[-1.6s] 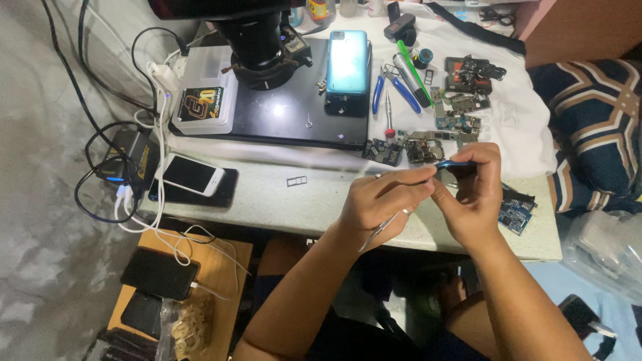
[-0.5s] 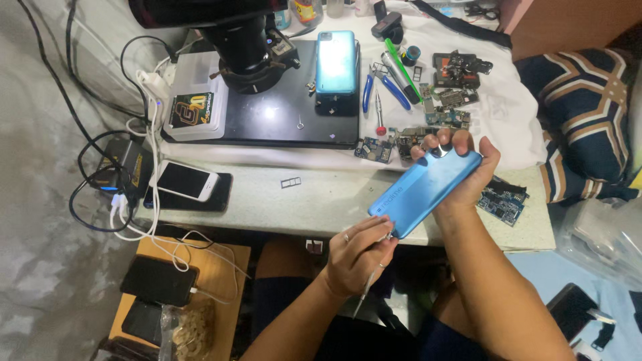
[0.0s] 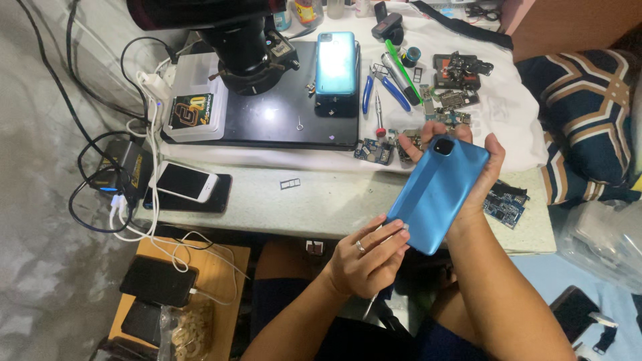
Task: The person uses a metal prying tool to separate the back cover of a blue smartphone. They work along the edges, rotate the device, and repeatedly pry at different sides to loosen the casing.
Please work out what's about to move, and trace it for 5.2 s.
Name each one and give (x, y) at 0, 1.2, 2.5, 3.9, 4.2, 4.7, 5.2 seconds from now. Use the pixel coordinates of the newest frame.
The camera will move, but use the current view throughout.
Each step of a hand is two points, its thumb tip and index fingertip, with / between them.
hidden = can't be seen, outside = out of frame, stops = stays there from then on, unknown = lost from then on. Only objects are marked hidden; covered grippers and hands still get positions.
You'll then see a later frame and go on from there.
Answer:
blue smartphone: (437, 195) (408, 156) (402, 162) (399, 155) (399, 156) (404, 162) (403, 160)
thin double-ended metal pry tool: (374, 299) (314, 222) (366, 236) (346, 229) (349, 230) (346, 219) (346, 240)
left hand: (407, 247)/(389, 258) (348, 196)/(335, 193) (366, 187)/(362, 197) (363, 186)/(357, 193) (366, 190)/(359, 194) (367, 196)/(361, 199) (368, 195)/(357, 206)
right hand: (494, 132)/(464, 142) (409, 158)/(451, 118) (382, 175)/(452, 143) (383, 173)/(442, 130) (385, 173)/(441, 129) (394, 177)/(441, 130) (392, 174)/(442, 129)

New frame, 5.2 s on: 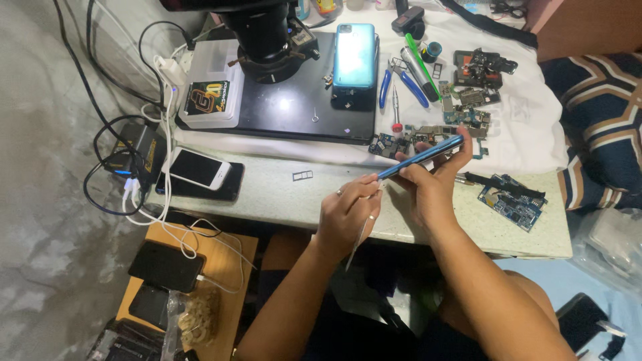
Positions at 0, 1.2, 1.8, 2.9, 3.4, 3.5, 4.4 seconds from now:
blue smartphone: (420, 158) (415, 156) (416, 156) (421, 149) (416, 149) stops
thin double-ended metal pry tool: (359, 237) (374, 238) (359, 234) (365, 219) (374, 220) (366, 214) (363, 221)
left hand: (384, 192)/(373, 202) (371, 187)/(366, 204) (372, 184)/(364, 193) (378, 175)/(370, 181) (378, 170)/(376, 175) (376, 166)/(372, 170) (376, 173)/(368, 182)
right hand: (408, 172)/(461, 129) (407, 166)/(460, 132) (409, 165)/(462, 132) (413, 155)/(464, 133) (406, 151)/(465, 127) (403, 155)/(460, 130) (400, 155)/(457, 124)

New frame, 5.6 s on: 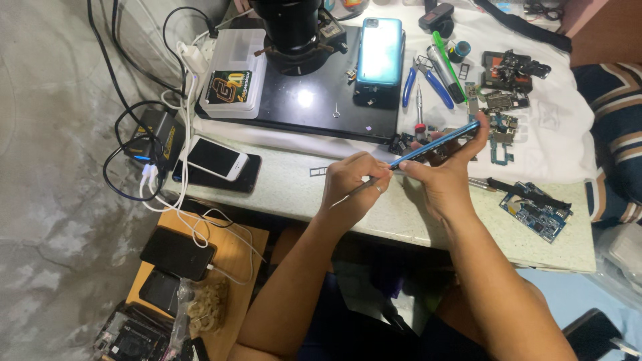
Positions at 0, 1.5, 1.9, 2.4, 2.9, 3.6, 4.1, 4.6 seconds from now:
thin double-ended metal pry tool: (358, 189) (358, 184) (361, 192) (378, 220) (377, 216) (378, 219) (375, 199) (352, 207)
right hand: (406, 170)/(480, 117) (403, 164)/(479, 116) (400, 164)/(483, 119) (405, 160)/(484, 123) (407, 159)/(482, 123) (402, 163)/(490, 128) (407, 162)/(490, 135) (407, 160)/(485, 133)

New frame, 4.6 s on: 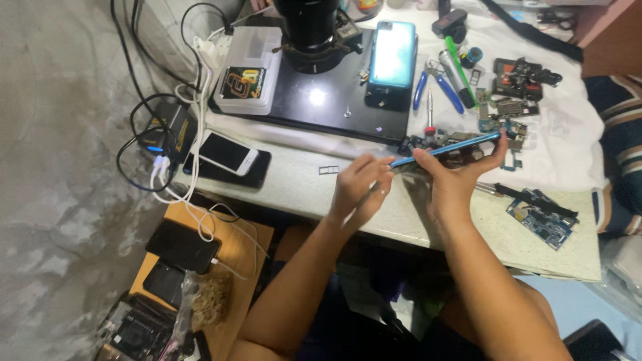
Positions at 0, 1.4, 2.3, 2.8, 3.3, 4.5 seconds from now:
blue smartphone: (445, 150) (470, 170) (438, 174) (447, 161) (437, 154) (434, 154)
thin double-ended metal pry tool: (361, 203) (385, 184) (376, 185) stops
left hand: (390, 175)/(391, 165) (386, 190)/(357, 179) (423, 194)/(441, 168) (455, 214)/(442, 169) (449, 206)/(432, 159) (446, 208)/(426, 159)
right hand: (417, 158)/(497, 133) (492, 130)/(451, 147) (460, 139)/(428, 154) (466, 140)/(437, 141) (458, 159)/(426, 134) (450, 158)/(426, 136)

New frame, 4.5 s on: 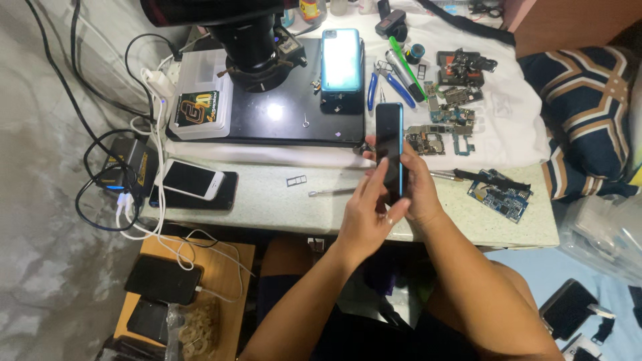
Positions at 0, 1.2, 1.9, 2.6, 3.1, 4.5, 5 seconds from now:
blue smartphone: (389, 152) (447, 171) (517, 129) outside (631, 157) (429, 174) (424, 156)
metal blade tool with ribbed handle: (442, 174) (442, 174) (442, 174) (442, 174) (439, 166) (396, 137) (369, 137)
left hand: (407, 203)/(383, 159) (375, 304)/(372, 290) (407, 250)/(407, 253) (419, 178)/(422, 172) (419, 170)/(424, 165) (387, 147)/(396, 113) (384, 140)/(388, 124)
right hand: (404, 155)/(380, 136) (473, 157)/(429, 142) (564, 121)/(508, 91) outside/(638, 108) outside/(621, 122) (429, 168)/(423, 161) (432, 148)/(430, 135)

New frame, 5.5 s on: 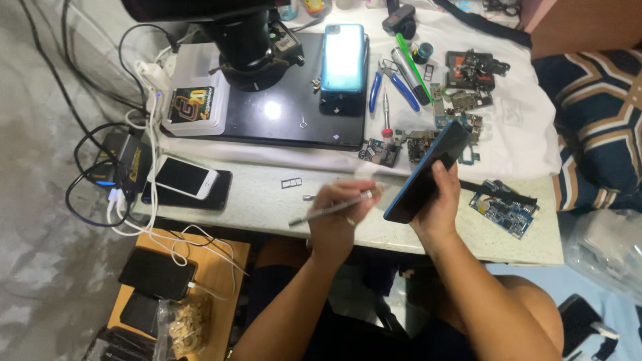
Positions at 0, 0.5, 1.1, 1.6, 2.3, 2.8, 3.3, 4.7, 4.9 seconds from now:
blue smartphone: (426, 171) (430, 170) (432, 172) (437, 171) (438, 172) (438, 173) (444, 172) (403, 209) (399, 201)
metal blade tool with ribbed handle: (332, 209) (361, 254) (368, 253) (374, 249) (376, 245) (372, 249) (354, 241) (315, 255) (319, 241)
left hand: (368, 198)/(357, 195) (383, 230)/(368, 236) (390, 230)/(374, 236) (392, 224)/(376, 232) (393, 219)/(376, 231) (385, 218)/(375, 225) (381, 214)/(372, 213) (354, 221)/(347, 220) (350, 210)/(352, 204)
right hand: (436, 163)/(437, 146) (441, 163)/(442, 148) (444, 163)/(444, 150) (446, 166)/(451, 152) (446, 167)/(454, 152) (448, 168)/(453, 156) (462, 166)/(454, 165) (418, 217)/(427, 207) (411, 215)/(419, 200)

